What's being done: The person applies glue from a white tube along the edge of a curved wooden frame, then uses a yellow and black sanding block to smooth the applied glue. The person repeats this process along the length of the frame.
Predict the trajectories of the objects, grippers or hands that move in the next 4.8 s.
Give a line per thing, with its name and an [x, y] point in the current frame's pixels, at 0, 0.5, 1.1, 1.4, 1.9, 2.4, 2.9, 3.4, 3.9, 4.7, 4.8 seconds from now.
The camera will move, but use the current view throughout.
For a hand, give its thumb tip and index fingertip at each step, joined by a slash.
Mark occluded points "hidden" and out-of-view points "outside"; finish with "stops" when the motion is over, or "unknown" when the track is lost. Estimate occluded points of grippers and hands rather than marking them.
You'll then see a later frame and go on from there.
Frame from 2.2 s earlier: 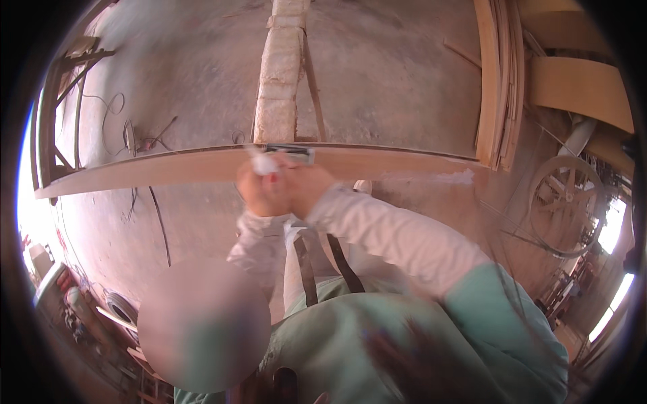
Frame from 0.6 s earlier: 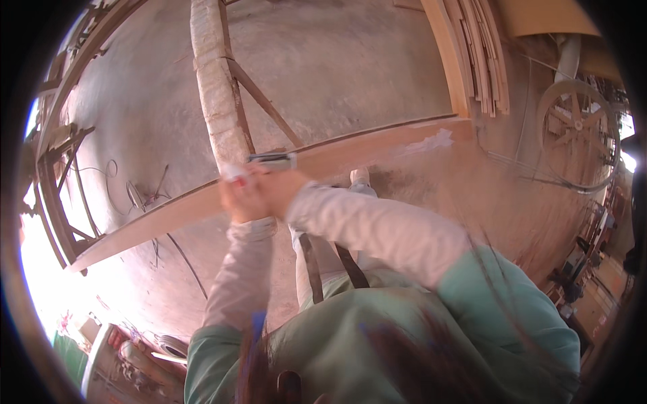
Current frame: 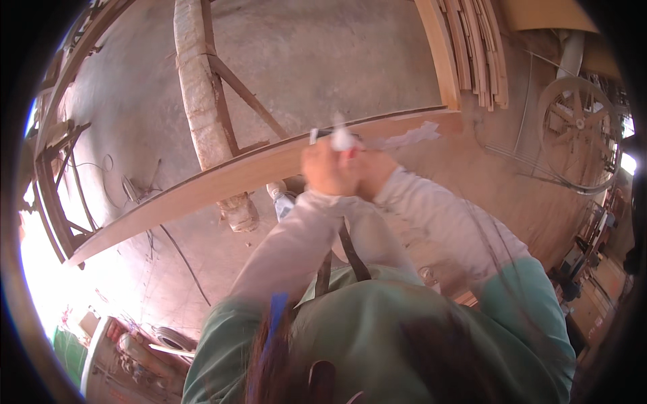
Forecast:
yellow and black electric sander: [329, 140] [327, 149] [348, 142] [415, 129] [434, 123] [442, 118] [450, 111] [434, 221] [365, 217] [331, 273] [298, 270]
white glue bottle with long nozzle: [343, 139] [310, 148] [324, 135] [468, 115] [295, 177] [228, 189] [235, 192] [181, 261] [156, 294] [171, 329] [163, 329]
left hand: [350, 146]/[342, 143] [314, 155]/[314, 148] [329, 141]/[329, 141] [456, 124]/[451, 122] [300, 178]/[295, 168] [231, 191]/[235, 179] [242, 199]/[244, 185] [180, 265]/[188, 254] [156, 299]/[164, 286] [168, 332]/[172, 320] [161, 331]/[165, 321]
right hand: [346, 176]/[340, 159] [325, 182]/[317, 167] [330, 174]/[326, 160] [430, 156]/[437, 129] [438, 133]/[461, 109] [447, 120]/[477, 109] [451, 119]/[479, 110] [435, 215]/[456, 215] [368, 226]/[394, 201] [332, 276]/[352, 260] [303, 278]/[312, 261]

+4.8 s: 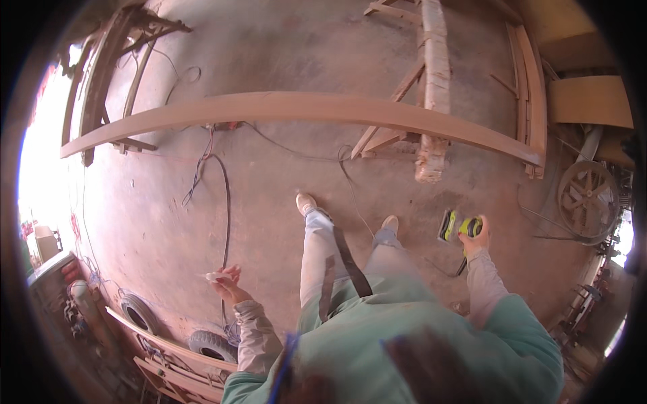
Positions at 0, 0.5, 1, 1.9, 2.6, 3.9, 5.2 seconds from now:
yellow and black electric sander: [460, 227] [411, 145] [355, 115] [283, 104] [296, 104] [143, 114] [72, 155]
white glue bottle with long nozzle: [214, 277] [199, 259] [208, 244] [172, 217] [177, 212] [135, 286] [71, 245]
left hand: [216, 277]/[220, 267] [196, 259]/[199, 253] [202, 240]/[212, 239] [167, 213]/[177, 212] [173, 210]/[183, 209] [129, 284]/[135, 282] [68, 241]/[74, 240]
right hand: [462, 235]/[481, 216] [421, 165]/[433, 134] [372, 136]/[361, 105] [294, 128]/[281, 95] [310, 127]/[302, 91] [154, 114]/[139, 98] [74, 158]/[68, 141]

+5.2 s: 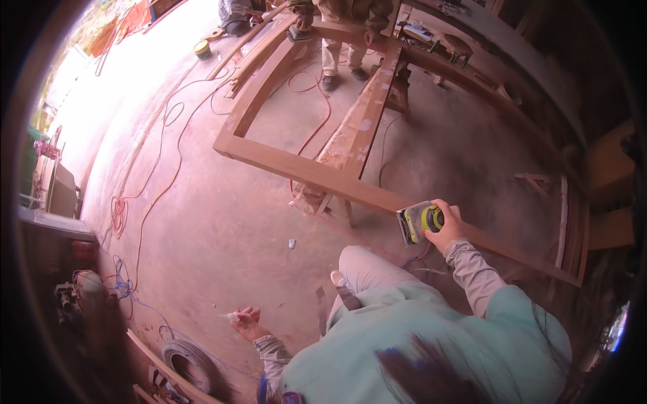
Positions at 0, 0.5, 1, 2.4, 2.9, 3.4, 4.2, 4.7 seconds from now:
yellow and black electric sander: [421, 221] [359, 185] [363, 132] [352, 175] [359, 134] [344, 166] [374, 140] [369, 142]
white glue bottle with long nozzle: [236, 317] [200, 269] [191, 189] [227, 120] [305, 85] [365, 162] [388, 133] [378, 132]
left hand: [236, 312]/[236, 309] [197, 264]/[201, 262] [189, 183]/[193, 186] [227, 113]/[232, 121] [307, 83]/[310, 91] [366, 161]/[368, 167] [391, 135]/[387, 136] [380, 133]/[377, 136]
right hand: [427, 230]/[433, 201] [364, 200]/[369, 174] [363, 139]/[375, 121] [349, 185]/[366, 167] [356, 143]/[369, 125] [333, 189]/[350, 178] [372, 137]/[384, 146] [355, 145]/[368, 141]

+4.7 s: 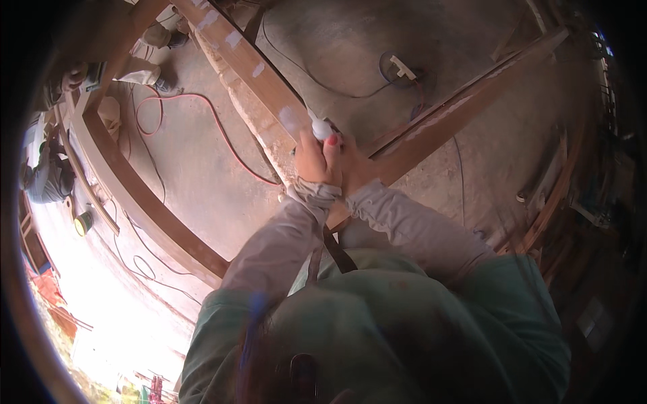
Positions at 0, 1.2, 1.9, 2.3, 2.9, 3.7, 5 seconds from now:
yellow and black electric sander: [326, 149] hidden [306, 164] [355, 200] [354, 197] [323, 163] [352, 204]
white glue bottle with long nozzle: [321, 128] [276, 65] [325, 129] [388, 200] [387, 189] [355, 132] [380, 197]
left hand: [331, 136]/[324, 129] [294, 78]/[285, 84] [340, 143]/[325, 133] [394, 208]/[380, 191] [395, 199]/[380, 183] [365, 147]/[346, 137] [389, 209]/[375, 191]
right hand: [315, 167]/[317, 141] [287, 132]/[290, 95] [321, 175]/[325, 140] [370, 218]/[382, 199] [368, 219]/[382, 196] [338, 176]/[350, 144] [365, 230]/[377, 201]

